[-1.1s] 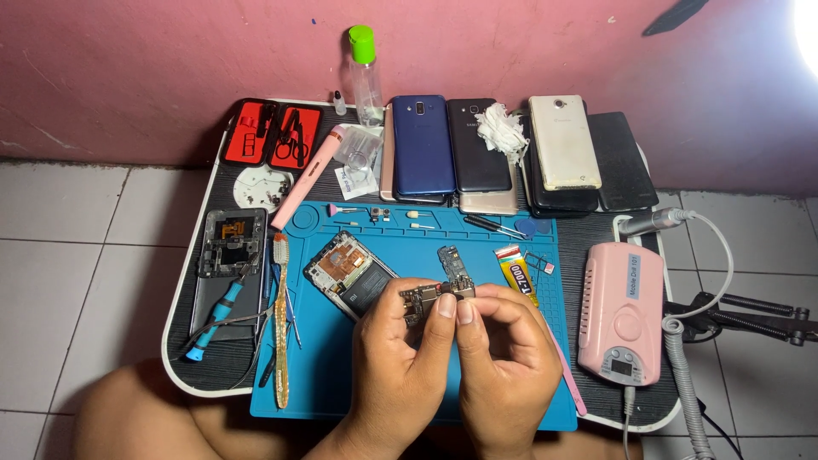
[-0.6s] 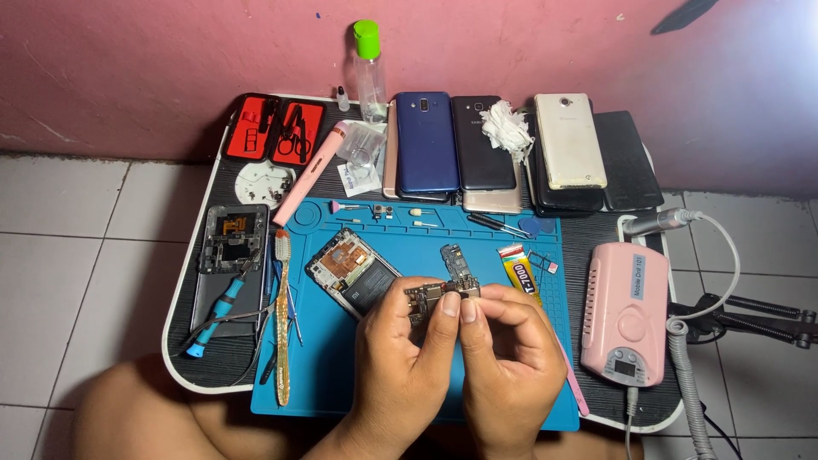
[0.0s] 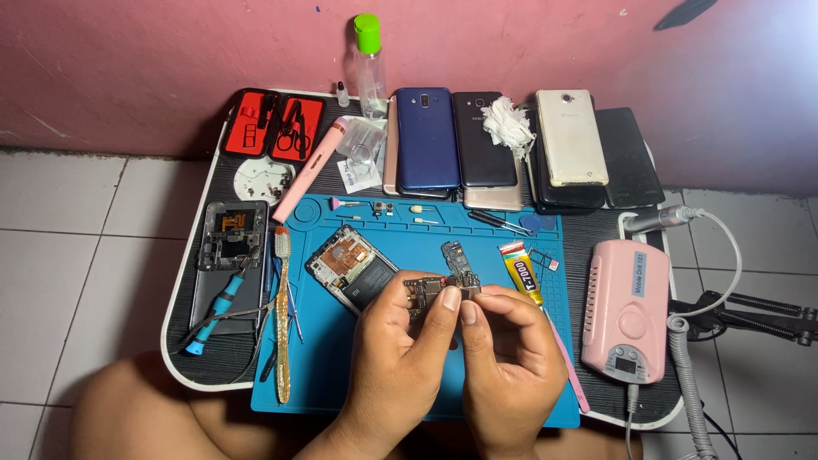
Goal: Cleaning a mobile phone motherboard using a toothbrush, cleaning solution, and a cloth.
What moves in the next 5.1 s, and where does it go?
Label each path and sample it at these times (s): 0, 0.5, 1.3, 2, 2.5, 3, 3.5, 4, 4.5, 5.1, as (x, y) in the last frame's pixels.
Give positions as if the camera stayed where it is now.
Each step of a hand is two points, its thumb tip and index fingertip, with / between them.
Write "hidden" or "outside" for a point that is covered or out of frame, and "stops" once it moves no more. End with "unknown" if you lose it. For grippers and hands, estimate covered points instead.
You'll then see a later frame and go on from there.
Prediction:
phone motherboard: (438, 293) (443, 300) (463, 322) (465, 322) (472, 330) (466, 334) (464, 341) (457, 319) (452, 307) (472, 298)
left hand: (453, 294)/(458, 295) (455, 312)/(465, 310) (469, 345)/(474, 307) (475, 346)/(480, 313) (479, 354)/(486, 320) (478, 333)/(474, 319) (472, 344)/(473, 331) (461, 325)/(464, 320) (448, 325)/(440, 316) (446, 339)/(451, 282)
right hand: (470, 309)/(482, 300) (464, 321)/(466, 307) (480, 338)/(483, 314) (483, 340)/(482, 316) (491, 350)/(489, 324) (480, 344)/(489, 332) (490, 365)/(527, 333) (484, 345)/(507, 313) (470, 311)/(457, 310) (484, 316)/(484, 302)

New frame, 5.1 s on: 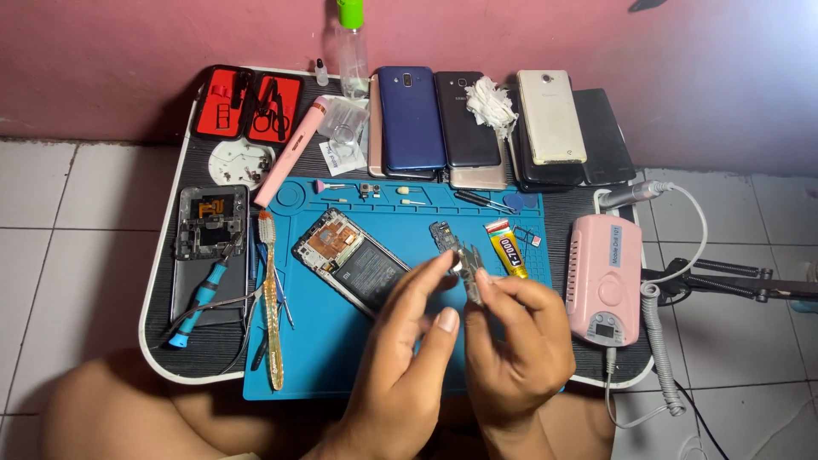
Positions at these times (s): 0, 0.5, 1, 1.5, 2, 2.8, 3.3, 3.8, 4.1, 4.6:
phone motherboard: (469, 273) (445, 291) (439, 292) (438, 285) (438, 292) (461, 334) (461, 334) (461, 334) (461, 334) hidden
small camera module with flex cable: (369, 190) (369, 190) (369, 190) (369, 190) (369, 190) (369, 190) (379, 188) (401, 214) (431, 269) (447, 267)
left hand: (446, 314)/(448, 259) (417, 292)/(440, 259) (420, 282)/(444, 265) (418, 279)/(438, 265) (415, 300)/(406, 258) (371, 199)/(370, 173) (359, 188)/(369, 192) (388, 208)/(392, 217) (418, 256)/(417, 271) (430, 278)/(433, 265)
right hand: (480, 291)/(481, 277) (479, 313)/(505, 258) (467, 287)/(478, 262) (463, 285)/(475, 262) (461, 301)/(475, 283) (509, 317)/(514, 303) (520, 322)/(522, 313) (499, 307)/(499, 285) (441, 294)/(465, 243) (487, 278)/(447, 273)

